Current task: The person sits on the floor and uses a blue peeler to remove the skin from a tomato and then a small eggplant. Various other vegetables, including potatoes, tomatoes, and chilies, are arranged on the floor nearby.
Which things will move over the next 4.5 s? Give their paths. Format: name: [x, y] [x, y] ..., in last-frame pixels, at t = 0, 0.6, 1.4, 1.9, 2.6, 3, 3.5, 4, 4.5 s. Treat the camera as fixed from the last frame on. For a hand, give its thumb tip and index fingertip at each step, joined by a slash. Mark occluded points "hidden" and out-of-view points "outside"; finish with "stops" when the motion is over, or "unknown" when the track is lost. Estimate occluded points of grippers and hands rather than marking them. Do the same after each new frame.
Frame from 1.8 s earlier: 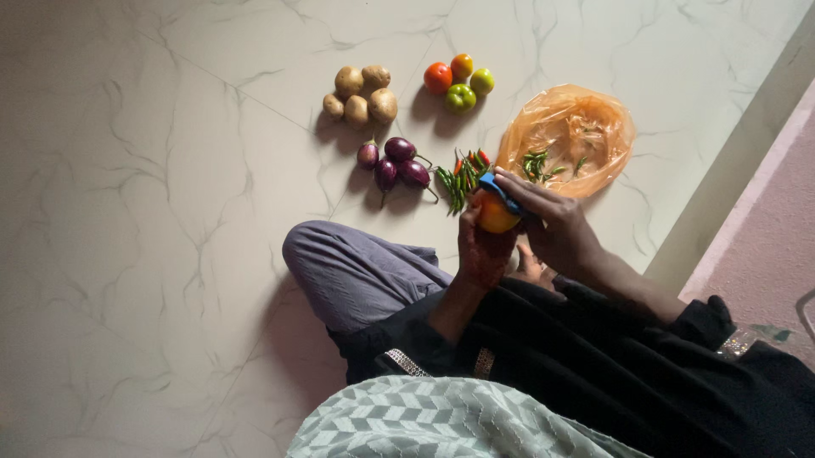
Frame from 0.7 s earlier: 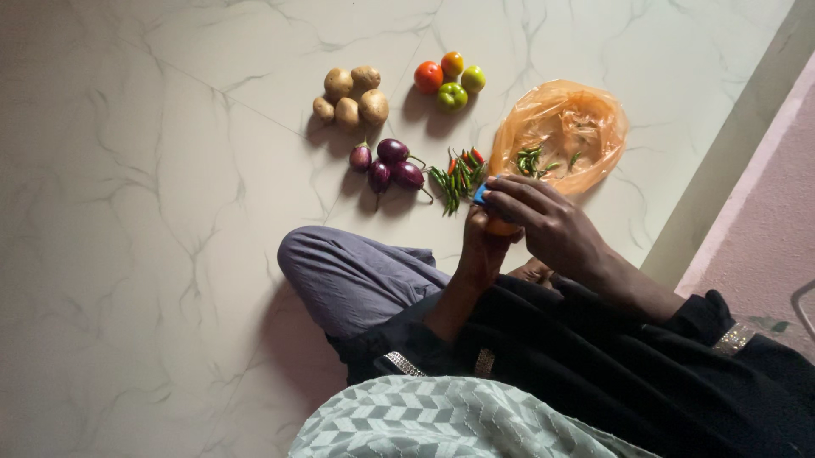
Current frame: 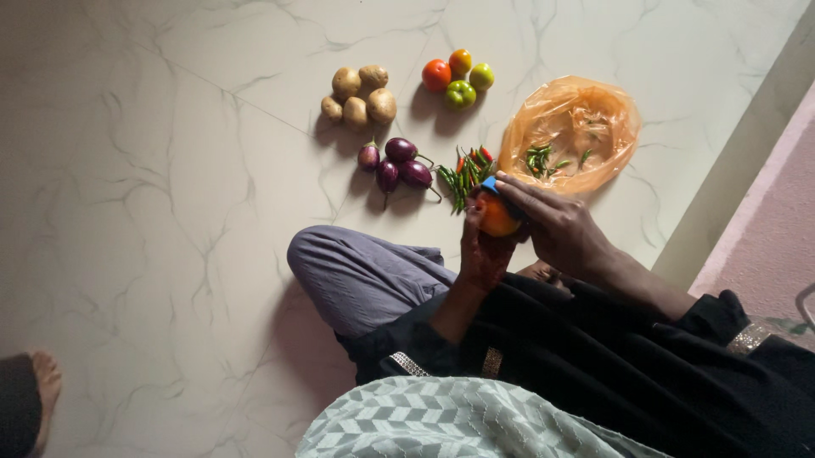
orange-yellow tomato: [498, 214] [493, 216] [470, 200] [494, 214] [485, 211] [486, 214] [469, 205] [475, 211] [498, 229]
small blue peeler: [497, 191] [495, 194] [484, 197] [496, 194] [495, 196] [489, 203] [487, 206] [484, 206] [491, 208]
left hand: [476, 208]/[487, 188] [475, 212]/[491, 188] [444, 200]/[479, 183] [471, 211]/[484, 190] [463, 206]/[477, 185] [466, 219]/[480, 187] [443, 206]/[477, 188] [449, 208]/[487, 189] [478, 206]/[493, 190]
right hand: [530, 219]/[500, 182] [524, 213]/[496, 183] [520, 216]/[485, 194] [531, 213]/[497, 185] [521, 212]/[495, 185] [530, 222]/[494, 193] stops

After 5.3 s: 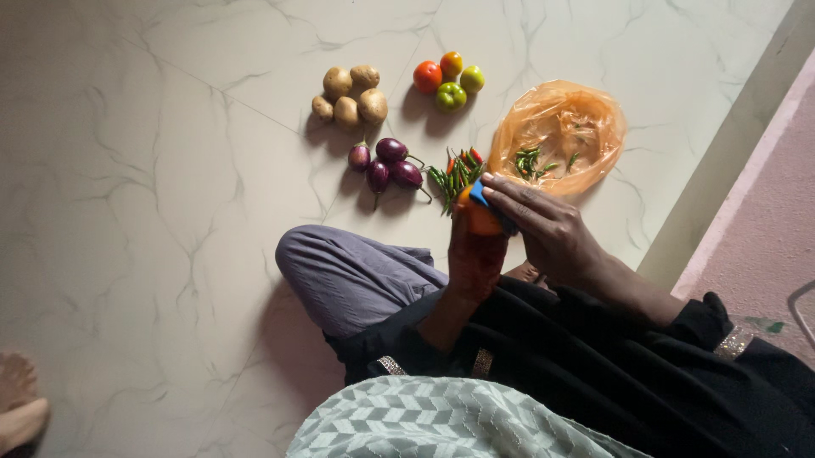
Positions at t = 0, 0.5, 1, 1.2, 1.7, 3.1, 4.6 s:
orange-yellow tomato: [481, 211] [503, 237] [457, 207] [480, 229] [462, 202] [474, 214] [475, 217]
small blue peeler: [485, 198] [494, 213] [475, 212] [485, 215] [473, 208] [489, 210] [479, 206]
left hand: [457, 209]/[488, 188] [477, 228]/[487, 191] [431, 212]/[472, 191] [451, 218]/[475, 196] [440, 210]/[479, 194] [452, 215]/[467, 191] [451, 217]/[465, 193]
right hand: [519, 211]/[488, 188] [519, 219]/[495, 198] [523, 234]/[480, 212] [518, 228]/[487, 206] [517, 245]/[471, 225] [513, 223]/[493, 200] [525, 224]/[483, 200]

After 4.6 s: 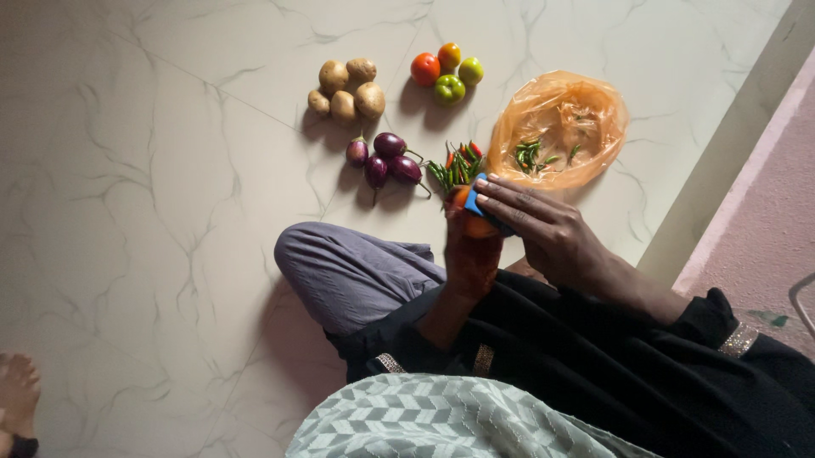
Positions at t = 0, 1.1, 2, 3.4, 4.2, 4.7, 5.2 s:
orange-yellow tomato: [475, 214] [497, 231] [491, 224] [478, 221] [466, 203] [465, 199] [482, 224]
left hand: [451, 214]/[465, 189] [477, 227]/[485, 193] [472, 206]/[482, 191] [451, 212]/[469, 189] [449, 208]/[481, 189] [444, 205]/[486, 188] [457, 210]/[472, 188]

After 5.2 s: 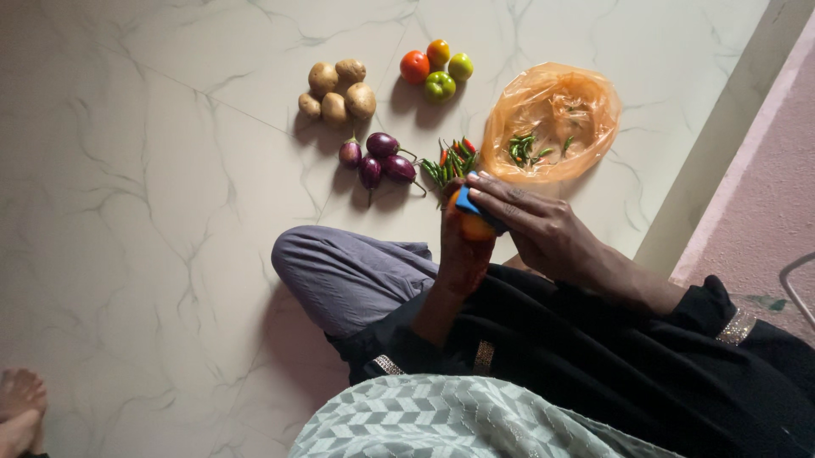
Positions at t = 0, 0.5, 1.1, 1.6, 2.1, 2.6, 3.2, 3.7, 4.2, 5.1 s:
orange-yellow tomato: [475, 219] [480, 223] [482, 221] [485, 224] [490, 227] [473, 219] [480, 223] [470, 213] [458, 201] [475, 213]
left hand: [450, 206]/[464, 183] [460, 214]/[472, 182] [460, 207]/[476, 184] [455, 209]/[481, 184] [470, 219]/[480, 185] [447, 217]/[462, 189] [456, 218]/[466, 186] [442, 207]/[462, 185] [438, 206]/[448, 187] [448, 210]/[461, 186]
right hand: [508, 216]/[473, 189] [514, 214]/[480, 189] [521, 217]/[473, 196] [514, 215]/[482, 190] [521, 218]/[480, 193] [521, 223]/[473, 201] [513, 214]/[478, 190] [516, 214]/[474, 193] [517, 224]/[468, 205] [511, 213]/[477, 184]

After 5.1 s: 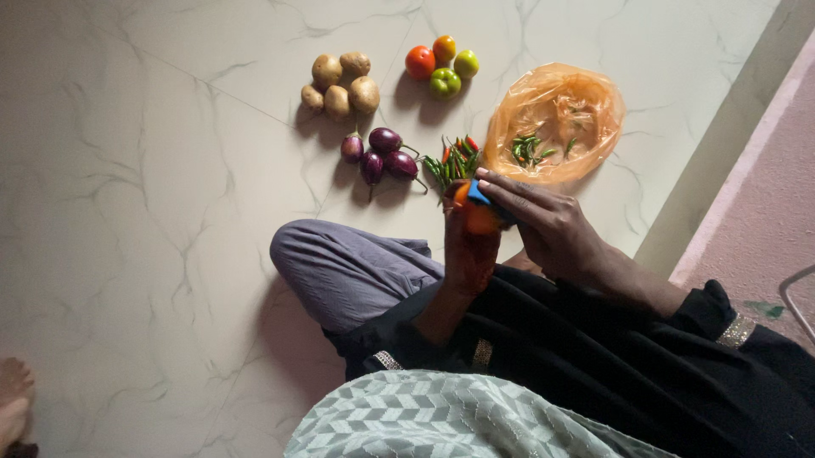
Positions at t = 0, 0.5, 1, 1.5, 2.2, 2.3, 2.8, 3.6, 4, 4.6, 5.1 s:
orange-yellow tomato: [479, 211] [488, 224] [475, 213] [462, 202] [481, 211] [465, 199] [476, 210] [457, 198] [455, 196] [457, 189] [464, 199]
left hand: [452, 208]/[466, 183] [466, 210]/[478, 188] [452, 208]/[470, 186] [433, 202]/[473, 182] [458, 211]/[475, 183] [447, 202]/[462, 177] [454, 209]/[469, 180] [438, 207]/[460, 185] stops
right hand: [517, 212]/[485, 181] [520, 217]/[481, 190] [524, 222]/[474, 199] [514, 213]/[480, 189] [515, 208]/[487, 181] [516, 211]/[480, 186] [518, 214]/[481, 186] [525, 229]/[477, 200] [521, 227]/[466, 208] [522, 225]/[470, 207] [514, 214]/[477, 187]

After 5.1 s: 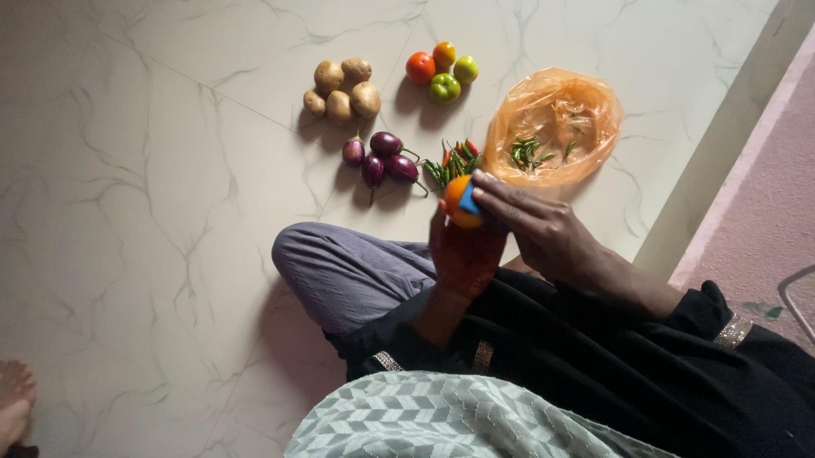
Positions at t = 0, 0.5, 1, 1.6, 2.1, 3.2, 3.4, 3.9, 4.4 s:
orange-yellow tomato: [463, 202] [479, 225] [486, 227] [480, 227] [490, 222] [479, 227] [462, 204] [475, 214] [464, 206]
small blue peeler: [474, 200] [475, 212] [477, 209] [474, 209] [486, 203] [479, 217] [471, 207] [481, 203] [479, 202]
left hand: [438, 204]/[472, 185] [449, 222]/[474, 193] [467, 219]/[477, 190] [452, 210]/[472, 190] [465, 212]/[481, 194] [457, 208]/[476, 192] [442, 209]/[467, 188] [446, 217]/[469, 190] [440, 208]/[467, 184]

